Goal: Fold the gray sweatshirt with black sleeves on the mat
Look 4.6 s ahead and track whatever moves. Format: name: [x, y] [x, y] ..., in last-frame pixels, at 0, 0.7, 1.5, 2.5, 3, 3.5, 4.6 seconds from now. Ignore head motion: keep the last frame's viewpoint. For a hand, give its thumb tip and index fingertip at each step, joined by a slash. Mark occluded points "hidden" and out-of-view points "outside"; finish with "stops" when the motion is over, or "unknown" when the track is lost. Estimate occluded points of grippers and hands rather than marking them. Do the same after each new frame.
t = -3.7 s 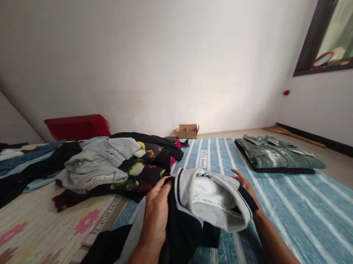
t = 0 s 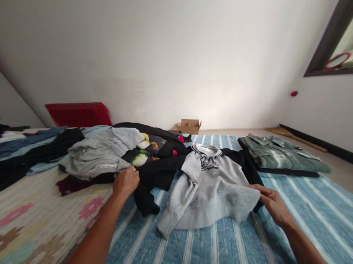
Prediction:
gray sweatshirt with black sleeves: [208, 183] [203, 183] [202, 187] [203, 189] [206, 181] [216, 185] [214, 192]
left hand: [137, 171]/[137, 175] [145, 136]/[140, 131] [154, 196]/[155, 197] [156, 198]/[154, 199] [163, 196]/[160, 198] [172, 201]/[172, 202] [172, 200]/[171, 202]
right hand: [251, 192]/[244, 189] [242, 201]/[236, 195] [254, 214]/[248, 215] [256, 165]/[254, 164] [292, 129]/[292, 127] [296, 140]/[299, 134] [261, 213]/[260, 208]

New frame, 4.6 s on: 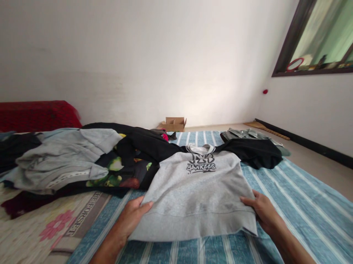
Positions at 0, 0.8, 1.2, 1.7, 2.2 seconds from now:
gray sweatshirt with black sleeves: [199, 187] [204, 190] [204, 194] [205, 191] [205, 190]
left hand: [155, 203]/[156, 204] [158, 209]/[156, 214] [156, 216]/[153, 207] [184, 238]/[187, 249] [186, 226]/[193, 230]
right hand: [239, 199]/[239, 195] [255, 221]/[255, 211] [257, 225]/[257, 208] [230, 243]/[228, 254] [230, 229]/[221, 231]

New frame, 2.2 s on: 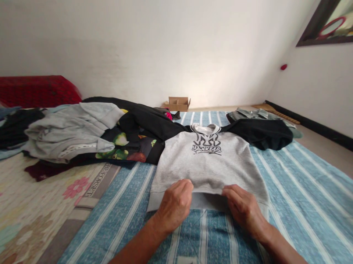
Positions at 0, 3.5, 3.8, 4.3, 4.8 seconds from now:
left hand: [188, 194]/[195, 198] [190, 144]/[191, 139] [185, 142]/[185, 140] [166, 146]/[167, 145] [168, 164]/[164, 166]
right hand: [229, 198]/[221, 200] [208, 206]/[203, 206] [213, 214]/[209, 217] [215, 217]/[208, 220] [216, 218]/[208, 219]

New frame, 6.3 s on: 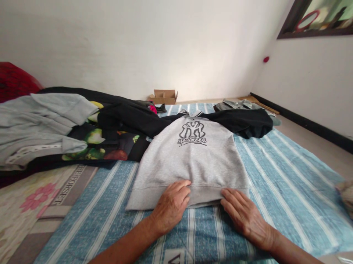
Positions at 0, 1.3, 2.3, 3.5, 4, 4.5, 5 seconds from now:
gray sweatshirt with black sleeves: [192, 156] [191, 157] [189, 155] [189, 152] stops
left hand: [187, 196]/[192, 197] [210, 199]/[212, 185] [204, 185]/[204, 176] [184, 167]/[187, 162] [158, 121]/[157, 121] unknown
right hand: [231, 210]/[222, 204] [248, 213]/[239, 213] [204, 190]/[201, 170] [179, 130]/[178, 130] stops

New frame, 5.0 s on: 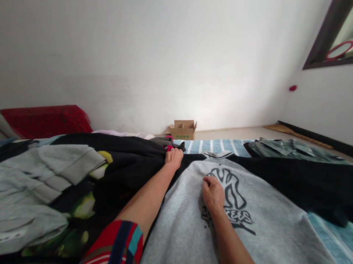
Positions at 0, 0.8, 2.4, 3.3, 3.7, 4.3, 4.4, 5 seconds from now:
gray sweatshirt with black sleeves: [226, 222] [229, 227] [226, 228] [227, 229] [227, 230] [228, 230] [227, 230] [228, 233]
left hand: [178, 155]/[180, 154] [201, 153]/[200, 152] unknown
right hand: [206, 182]/[202, 180] [207, 180]/[202, 179] [199, 186]/[200, 179] [193, 190]/[197, 181] [190, 192]/[197, 181] stops

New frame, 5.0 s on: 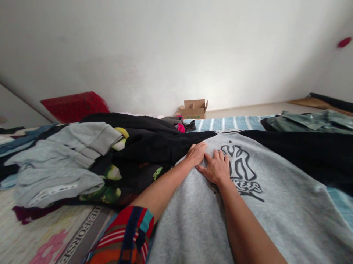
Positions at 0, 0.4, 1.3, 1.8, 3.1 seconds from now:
gray sweatshirt with black sleeves: [233, 198] [236, 202] [236, 207] [235, 207] [234, 214]
left hand: [204, 151]/[208, 147] [193, 161]/[197, 154] [179, 223]/[183, 202] [174, 220]/[170, 208] [166, 237]/[161, 241]

